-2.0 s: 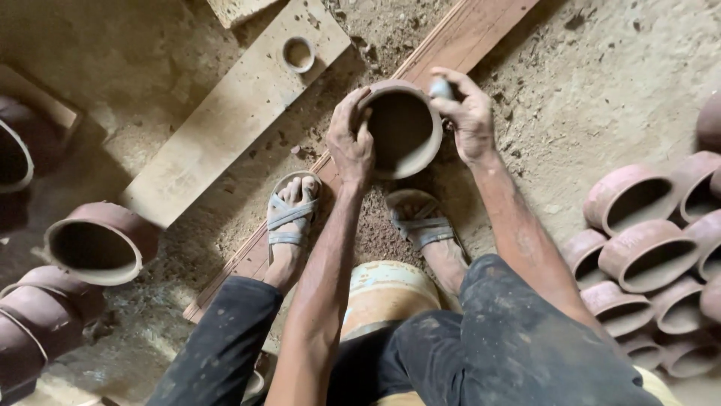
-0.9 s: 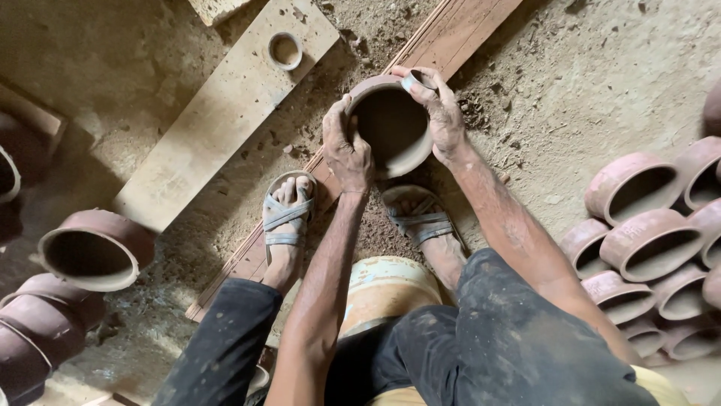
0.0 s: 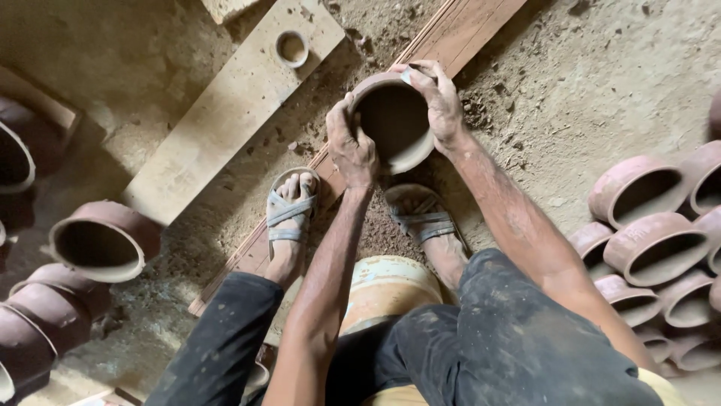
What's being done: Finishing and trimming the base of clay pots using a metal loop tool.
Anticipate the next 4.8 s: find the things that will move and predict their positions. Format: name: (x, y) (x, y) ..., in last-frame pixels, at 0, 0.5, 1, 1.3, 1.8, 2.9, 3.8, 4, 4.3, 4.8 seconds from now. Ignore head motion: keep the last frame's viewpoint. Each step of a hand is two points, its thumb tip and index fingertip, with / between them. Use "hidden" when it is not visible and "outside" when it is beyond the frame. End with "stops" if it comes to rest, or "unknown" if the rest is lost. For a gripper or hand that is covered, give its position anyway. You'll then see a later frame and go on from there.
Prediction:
metal ring trimming tool: (416, 77) (449, 90) (421, 79) (419, 80) (432, 73) (373, 83) (373, 69) (448, 98) (426, 86) (464, 89)
left hand: (350, 127)/(347, 100) (374, 146)/(341, 132) (371, 161)/(340, 128) (370, 160)/(338, 127) (372, 157)/(338, 127) (350, 137)/(339, 90) (365, 146)/(341, 111) (380, 148)/(342, 137) (367, 147)/(342, 105) (384, 140)/(349, 125)
right hand: (419, 78)/(409, 67) (442, 91)/(445, 71) (417, 83)/(414, 69) (413, 80)/(409, 68) (435, 72)/(430, 56) (380, 93)/(367, 78) (387, 78)/(372, 71) (447, 101)/(452, 81) (435, 86)/(432, 65) (460, 98)/(463, 74)

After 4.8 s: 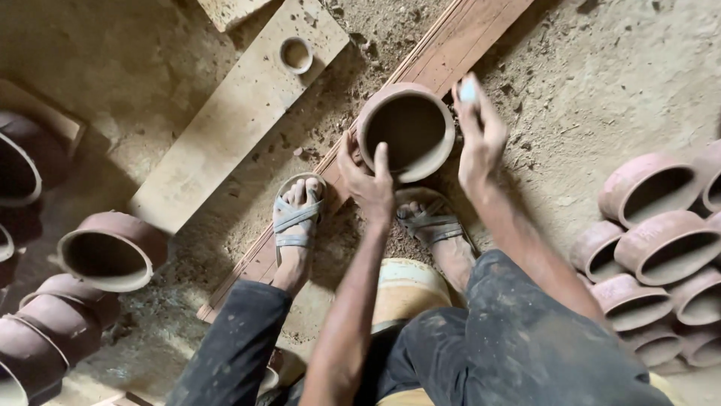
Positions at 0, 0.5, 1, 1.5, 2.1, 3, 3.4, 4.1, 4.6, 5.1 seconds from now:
reddish clay pot: (406, 132) (404, 136) (400, 131) (406, 146) (408, 147) (404, 153) (403, 134) (400, 155) (397, 146) (401, 146)
metal ring trimming tool: (467, 94) (370, 97) (457, 120) (368, 113) (399, 96) (371, 115) (449, 68) (354, 124) (399, 104) (404, 86)
left hand: (387, 145)/(351, 131) (371, 155)/(350, 112) (398, 154)/(351, 144) (378, 166)/(350, 131) (372, 161)/(353, 119) (381, 178)/(353, 143) (365, 158)/(351, 120) (366, 162)/(348, 129) (370, 169)/(348, 128) (368, 166)/(350, 135)
right hand: (464, 103)/(467, 78) (385, 107)/(372, 100) (457, 128)/(463, 103) (365, 122)/(351, 121) (401, 114)/(393, 105) (378, 128)/(367, 121) (449, 82)/(442, 68) (360, 140)/(350, 139) (402, 109)/(396, 97) (400, 100)/(389, 86)

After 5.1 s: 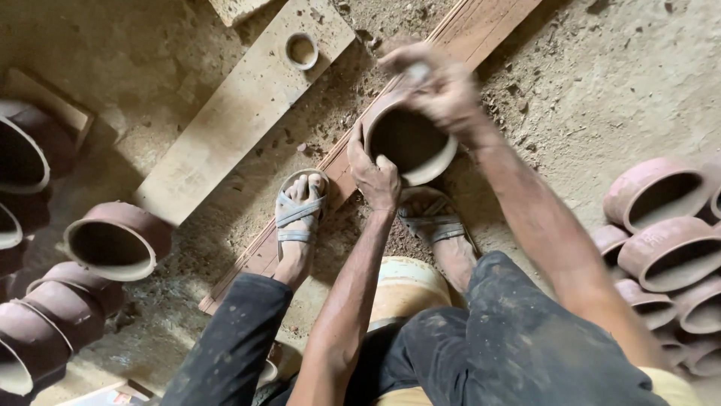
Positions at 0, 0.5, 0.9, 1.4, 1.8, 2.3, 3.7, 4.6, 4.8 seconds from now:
reddish clay pot: (410, 138) (419, 136) (418, 138) (417, 137) (420, 139) (419, 135) (403, 121) stops
metal ring trimming tool: (417, 76) (494, 97) (437, 91) (436, 85) (422, 89) (453, 73) (474, 102) (460, 141) (467, 91)
left hand: (377, 157)/(360, 125) (380, 120)/(380, 96) (390, 116)/(394, 93) (383, 123)/(394, 90) (384, 125)/(394, 90) (385, 115)/(388, 88) (365, 132)/(350, 115) (370, 134)/(355, 115) (363, 128)/(350, 102)
right hand: (411, 89)/(401, 75) (472, 99)/(486, 77) (430, 97)/(422, 86) (425, 90)/(421, 82) (410, 98)/(405, 83) (442, 79)/(441, 59) (454, 113)/(473, 79) (445, 146)/(468, 118) (449, 102)/(464, 66)

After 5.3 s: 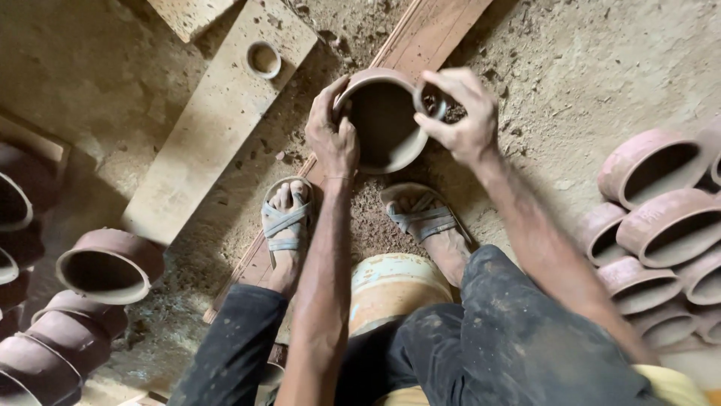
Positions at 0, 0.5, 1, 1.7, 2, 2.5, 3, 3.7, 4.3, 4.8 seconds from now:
reddish clay pot: (381, 121) (376, 135) (380, 119) outside outside outside outside outside outside outside
metal ring trimming tool: (433, 99) (433, 195) (456, 266) outside outside outside outside outside outside (413, 359)
left hand: (336, 113)/(344, 81) (345, 153)/(317, 143) (397, 150)/(398, 154) outside/(373, 400) outside outside outside outside outside outside
right hand: (416, 116)/(421, 86) (427, 206)/(438, 174) (562, 256)/(556, 224) outside outside outside outside outside outside (434, 380)/(407, 343)

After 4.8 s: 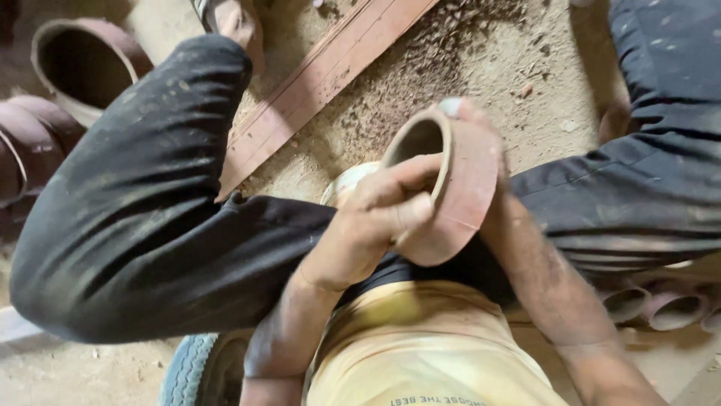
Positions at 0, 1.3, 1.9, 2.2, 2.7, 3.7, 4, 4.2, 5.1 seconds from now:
reddish clay pot: (444, 183) (429, 187) (435, 176) (439, 180) (428, 191) (435, 171) (465, 193) (505, 200) (446, 186)
metal ring trimming tool: (451, 107) (436, 195) (460, 223) (457, 225) (465, 229) (544, 123) (496, 100) (585, 143) (491, 204)
left hand: (431, 194)/(454, 182) (416, 181)/(418, 184) (407, 168)/(411, 185) (407, 175)/(413, 197) (390, 164)/(396, 199) (358, 167)/(382, 188) (409, 227)/(393, 246) (448, 241)/(420, 258) (421, 187)/(410, 219)
right hand: (475, 114)/(443, 102) (405, 194)/(426, 158) (422, 227)/(465, 176) (421, 229)/(444, 183) (420, 225)/(459, 187) (521, 151)/(542, 104) (527, 117)/(473, 101) (576, 165)/(561, 100) (449, 207)/(487, 153)

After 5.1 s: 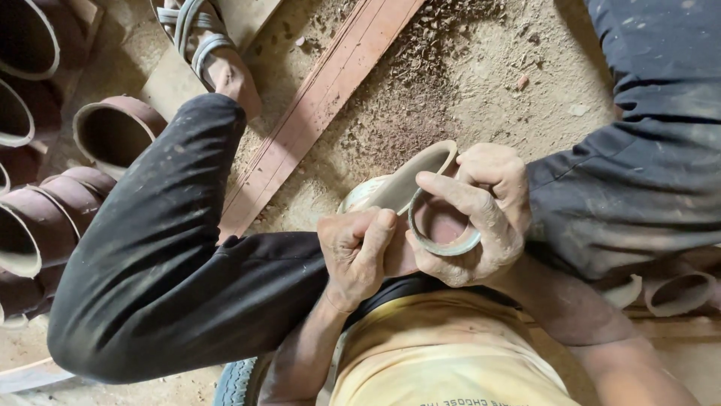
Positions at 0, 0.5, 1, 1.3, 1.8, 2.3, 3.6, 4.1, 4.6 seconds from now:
reddish clay pot: (417, 203) (414, 202) (417, 202) (419, 196) (411, 196) (407, 197) (404, 207) (385, 193) (380, 199)
metal ring trimming tool: (445, 221) (450, 230) (436, 232) (469, 252) (441, 232) (485, 256) (438, 252) (491, 179) (457, 252)
left hand: (389, 209)/(388, 239) (384, 209)/(374, 242) (374, 207)/(384, 237) (348, 189)/(369, 226) (352, 186)/(379, 217) (323, 178)/(371, 174) (344, 214)/(420, 189) (333, 200)/(362, 158) (303, 208)/(348, 160)
right hand: (410, 228)/(429, 175) (417, 244)/(433, 190) (399, 248)/(420, 188) (421, 256)/(443, 209) (398, 227)/(427, 189) (441, 240)/(455, 203) (406, 255)/(398, 225) (471, 228)/(505, 144) (429, 274)/(451, 219)

